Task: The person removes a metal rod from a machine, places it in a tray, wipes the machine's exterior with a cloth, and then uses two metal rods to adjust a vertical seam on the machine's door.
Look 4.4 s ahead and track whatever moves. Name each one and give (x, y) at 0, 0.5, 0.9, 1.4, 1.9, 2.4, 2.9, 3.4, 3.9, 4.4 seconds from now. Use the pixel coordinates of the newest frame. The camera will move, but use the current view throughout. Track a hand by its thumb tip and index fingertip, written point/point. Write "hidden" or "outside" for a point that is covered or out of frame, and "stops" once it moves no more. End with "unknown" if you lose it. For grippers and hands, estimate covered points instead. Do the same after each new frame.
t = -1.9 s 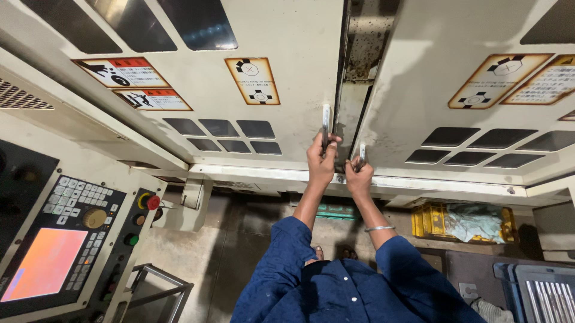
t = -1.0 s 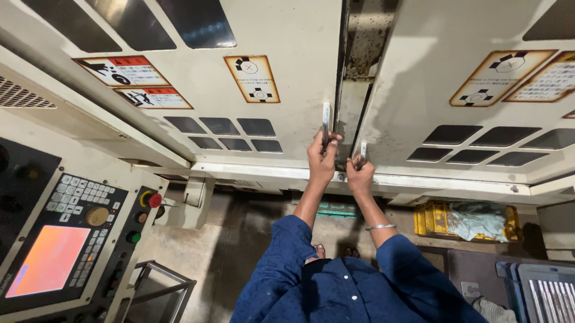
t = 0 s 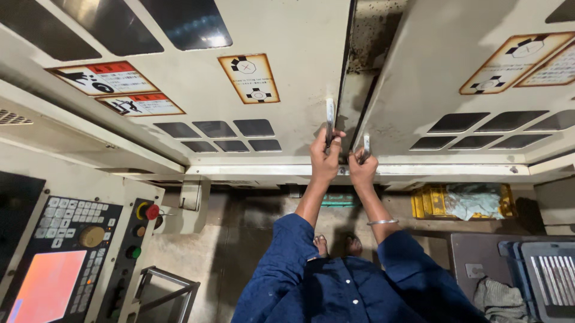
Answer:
cream sliding machine door with orange-edged labels: (469, 85) (470, 89) (458, 83) (395, 137) stops
left hand: (337, 138)/(338, 134) (340, 137)/(344, 135) (338, 136)/(337, 133) (297, 175)/(301, 167) (271, 238)/(279, 230) (277, 255)/(287, 249) (280, 262)/(289, 255) (298, 247)/(308, 245) (319, 207)/(326, 207) (346, 135)/(322, 107)
right hand: (350, 149)/(357, 161) (352, 147)/(359, 161) (350, 147)/(359, 159) (342, 176)/(353, 164) (295, 249)/(297, 260) (287, 270)/(289, 278) (289, 276)/(290, 286) (311, 260)/(307, 259) (353, 209)/(347, 208) (360, 150)/(369, 133)

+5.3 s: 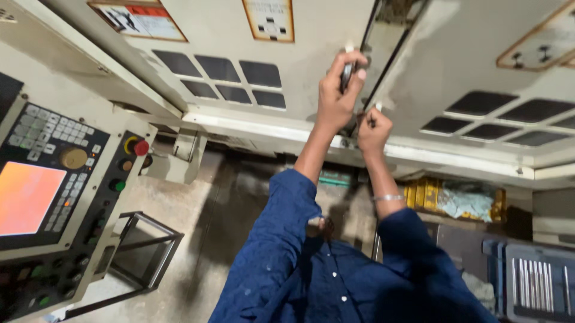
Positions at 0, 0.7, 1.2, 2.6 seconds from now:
cream sliding machine door with red warning labels: (232, 49) (238, 55) (239, 53) (191, 64)
cream sliding machine door with orange-edged labels: (481, 72) (493, 80) (496, 78) (487, 98)
left hand: (361, 72)/(361, 63) (362, 69)/(363, 52) (362, 70)/(362, 47) (294, 67)/(292, 47)
right hand: (362, 111)/(372, 126) (359, 103)/(372, 119) (358, 102)/(371, 119) (378, 112)/(385, 127)

